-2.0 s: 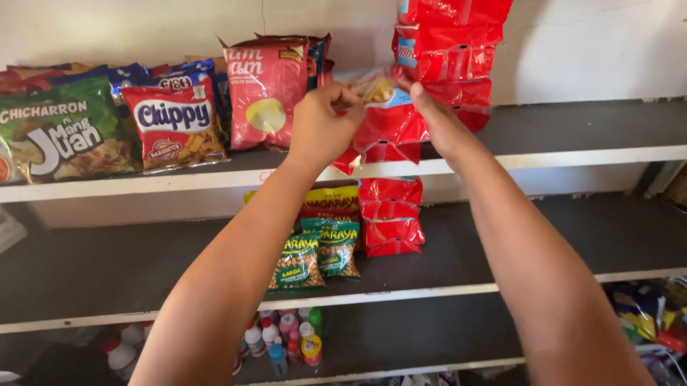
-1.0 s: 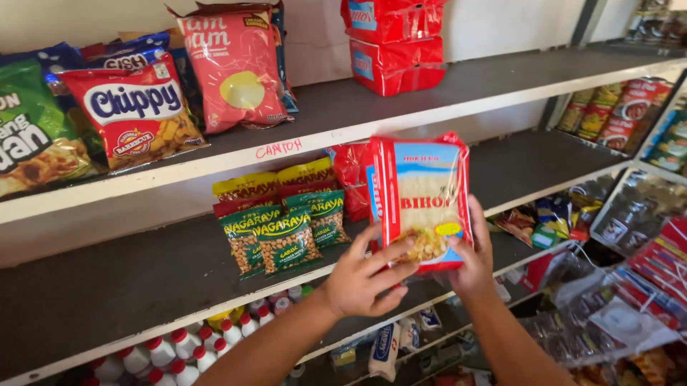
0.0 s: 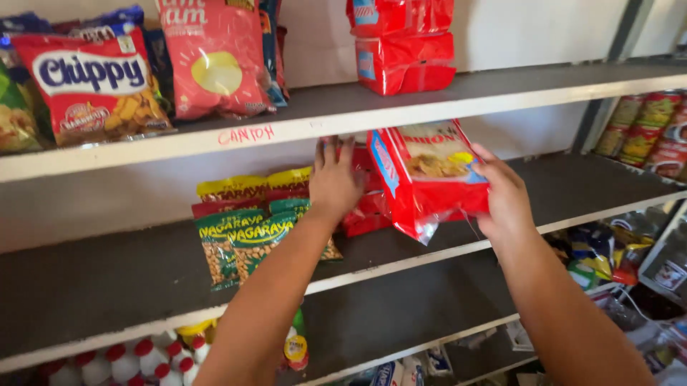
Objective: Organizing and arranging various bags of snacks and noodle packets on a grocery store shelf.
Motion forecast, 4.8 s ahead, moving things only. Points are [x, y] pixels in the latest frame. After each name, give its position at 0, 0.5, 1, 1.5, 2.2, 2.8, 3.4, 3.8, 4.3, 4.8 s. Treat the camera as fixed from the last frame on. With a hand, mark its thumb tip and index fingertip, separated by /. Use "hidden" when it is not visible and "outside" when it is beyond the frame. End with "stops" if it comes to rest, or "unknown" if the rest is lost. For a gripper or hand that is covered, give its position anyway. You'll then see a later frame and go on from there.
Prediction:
red Bihon noodle packet: [429, 174] [406, 154] [402, 154] [472, 169] [421, 191] [426, 198] stops
left hand: [363, 171]/[348, 134] [348, 173]/[341, 149] [342, 173]/[338, 148] [379, 217]/[392, 175] [384, 218]/[394, 189] [407, 233]/[418, 214] [396, 28]/outside [377, 11]/outside [378, 3]/outside outside/[357, 18]
right hand: [479, 165]/[472, 143] [439, 128]/[433, 116] [437, 121]/[431, 115] [516, 161]/[505, 150] [437, 183]/[433, 177] [437, 191]/[457, 176] [436, 36]/outside [435, 23]/outside [430, 36]/outside outside

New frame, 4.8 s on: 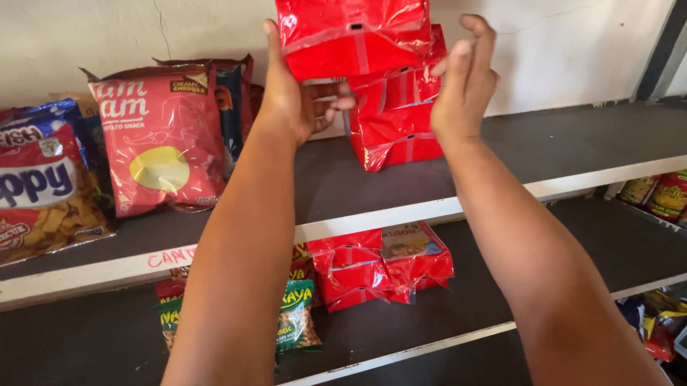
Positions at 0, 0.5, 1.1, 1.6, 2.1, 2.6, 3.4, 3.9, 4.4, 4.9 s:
red Bihon noodle packet: [354, 32] [340, 46] [286, 134] [374, 358] outside [434, 286] [416, 237] [366, 299] stops
red Bihon noodle packet: [399, 86] [399, 86] [399, 86] [399, 86] [399, 86] [399, 86] [399, 86] [399, 86] [399, 86] [336, 44]
left hand: [260, 25]/[335, 54] [262, 32]/[296, 36] [258, 206]/[239, 129] outside/[293, 325] outside/[386, 378] [415, 299]/[393, 257] [356, 282]/[356, 238] [365, 237]/[361, 224] [300, 168]/[286, 136] [299, 154]/[266, 113]
right hand: [470, 40]/[468, 16] [399, 97]/[425, 44] [422, 182]/[413, 136] outside/[476, 311] outside [513, 291]/[498, 276] [453, 222]/[474, 217] [392, 159]/[406, 136] [343, 83]/outside [330, 95]/[367, 16]

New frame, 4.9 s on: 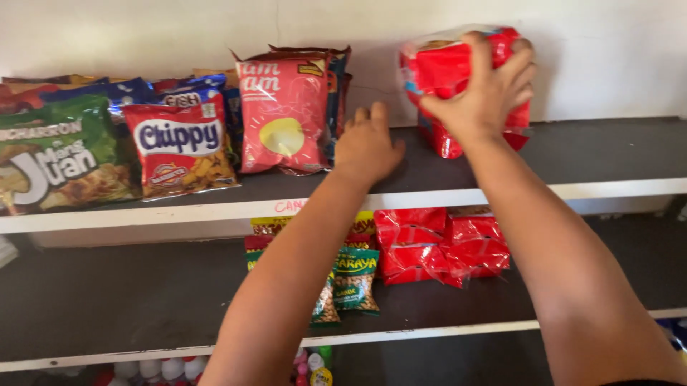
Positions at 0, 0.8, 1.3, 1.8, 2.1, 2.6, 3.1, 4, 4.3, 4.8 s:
red Bihon noodle packet: [462, 66] [398, 91] [445, 138] [484, 263] [484, 270] [443, 270] [439, 275] [437, 296] stops
red Bihon noodle packet: [456, 134] [456, 134] [456, 134] [456, 134] [456, 134] [456, 134] [456, 134] [456, 134] [456, 134] [469, 126]
left hand: [400, 144]/[377, 110] [371, 92]/[370, 73] [388, 173]/[401, 98] [415, 313]/[467, 282] [450, 305]/[484, 275] [412, 279]/[435, 253] [407, 277]/[423, 257] [460, 262]/[475, 239] [450, 151]/[455, 107] [444, 158]/[445, 123]
right hand: [429, 98]/[475, 37] [404, 140]/[445, 73] [529, 164]/[556, 117] [497, 300]/[508, 264] [507, 295]/[521, 262] [464, 292]/[490, 262] [456, 299]/[476, 279] [506, 229]/[526, 198] [489, 132]/[498, 91] [476, 143]/[514, 99]

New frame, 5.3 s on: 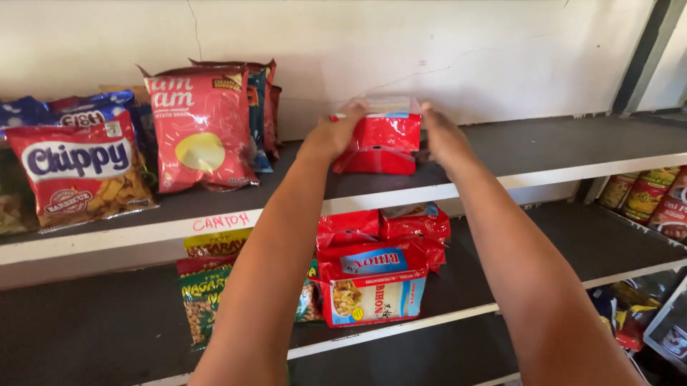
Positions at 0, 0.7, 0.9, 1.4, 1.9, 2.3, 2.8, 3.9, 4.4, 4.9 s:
red Bihon noodle packet: [379, 137] [369, 113] [387, 88] [562, 133] [562, 262] [486, 260] [467, 259] [471, 252] stops
pink potato snack bag: [201, 129] [201, 129] [201, 129] [201, 129] [201, 129] [201, 129] [201, 129] [201, 129] [186, 110] [224, 118]
left hand: [362, 105]/[320, 118] [357, 112]/[340, 89] [375, 128]/[352, 76] [449, 206]/[506, 191] [490, 310]/[547, 287] [464, 298]/[495, 270] [464, 278]/[460, 248] [175, 166]/[147, 125] [174, 185]/[144, 132] [163, 190]/[114, 126]
right hand: [430, 101]/[430, 109] [418, 110]/[409, 110] [437, 100]/[410, 120] [555, 183]/[576, 143] [648, 302]/[613, 250] [525, 262]/[538, 265] [489, 244]/[528, 238] [239, 176]/[241, 129] [199, 170]/[229, 102] [204, 132]/[240, 105]

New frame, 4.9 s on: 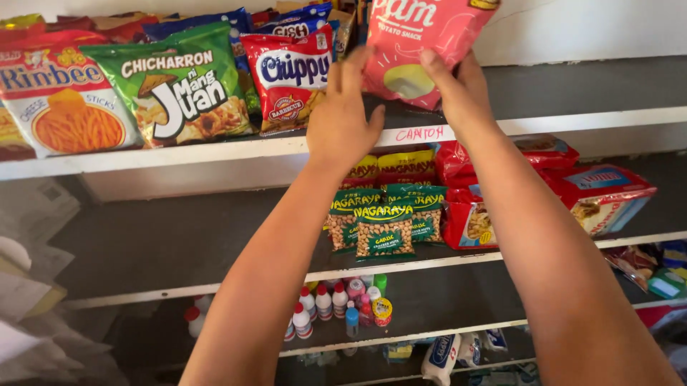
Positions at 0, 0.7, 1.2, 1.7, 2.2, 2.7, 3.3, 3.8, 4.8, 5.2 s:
pink potato snack bag: [421, 45] [423, 45] [465, 65] [246, 234] [235, 204] [257, 171] [267, 169] [256, 182] stops
blue Fishda snack bag: [394, 44] [394, 44] [394, 44] [394, 44] [394, 44] [394, 44] [394, 44] [394, 44] [376, 34] [403, 54]
left hand: [380, 111]/[364, 47] [384, 107]/[364, 56] [385, 120]/[360, 76] [262, 255]/[247, 215] [248, 217]/[236, 205] [269, 182]/[258, 173] [280, 181]/[271, 179] [262, 190]/[249, 185] [396, 75]/[373, 31] [392, 65]/[345, 10]
right hand: [426, 55]/[439, 31] [423, 81]/[441, 36] [448, 104]/[460, 67] [286, 240]/[295, 205] [257, 234]/[259, 203] [273, 229]/[273, 195] [277, 231]/[279, 198] [263, 232]/[259, 213] [428, 86]/[433, 40] [417, 114]/[436, 39]

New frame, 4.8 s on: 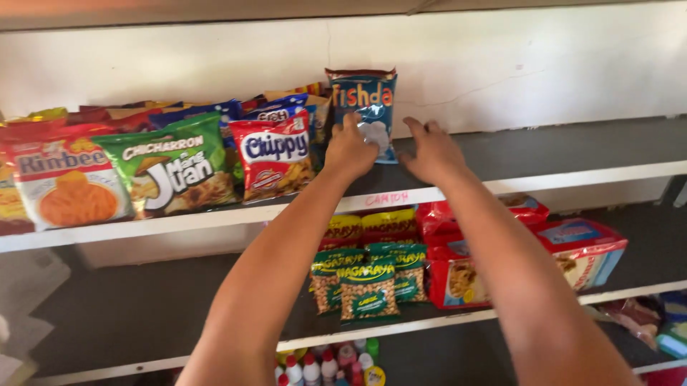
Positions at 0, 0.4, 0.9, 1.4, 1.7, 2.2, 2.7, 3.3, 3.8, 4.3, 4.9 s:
blue Fishda snack bag: [363, 116] [390, 130] [407, 97] [358, 170] [258, 278] [259, 249] [277, 236] [270, 239] [254, 237] [254, 237] hidden
left hand: [377, 149]/[357, 116] [375, 140]/[336, 99] [391, 129]/[369, 90] [335, 224]/[307, 174] [236, 316]/[232, 280] [251, 265]/[235, 248] [269, 254]/[254, 236] [265, 266]/[239, 240] [265, 273]/[275, 264] [375, 166]/[365, 136] [368, 134]/[334, 99]
right hand: [403, 158]/[405, 124] [396, 180]/[409, 121] [407, 147]/[422, 109] [364, 220]/[377, 201] [275, 314]/[271, 296] [266, 300]/[263, 273] [277, 289]/[273, 264] [267, 288]/[265, 265] [270, 293]/[274, 289] [407, 160]/[411, 150] [415, 173]/[426, 142]

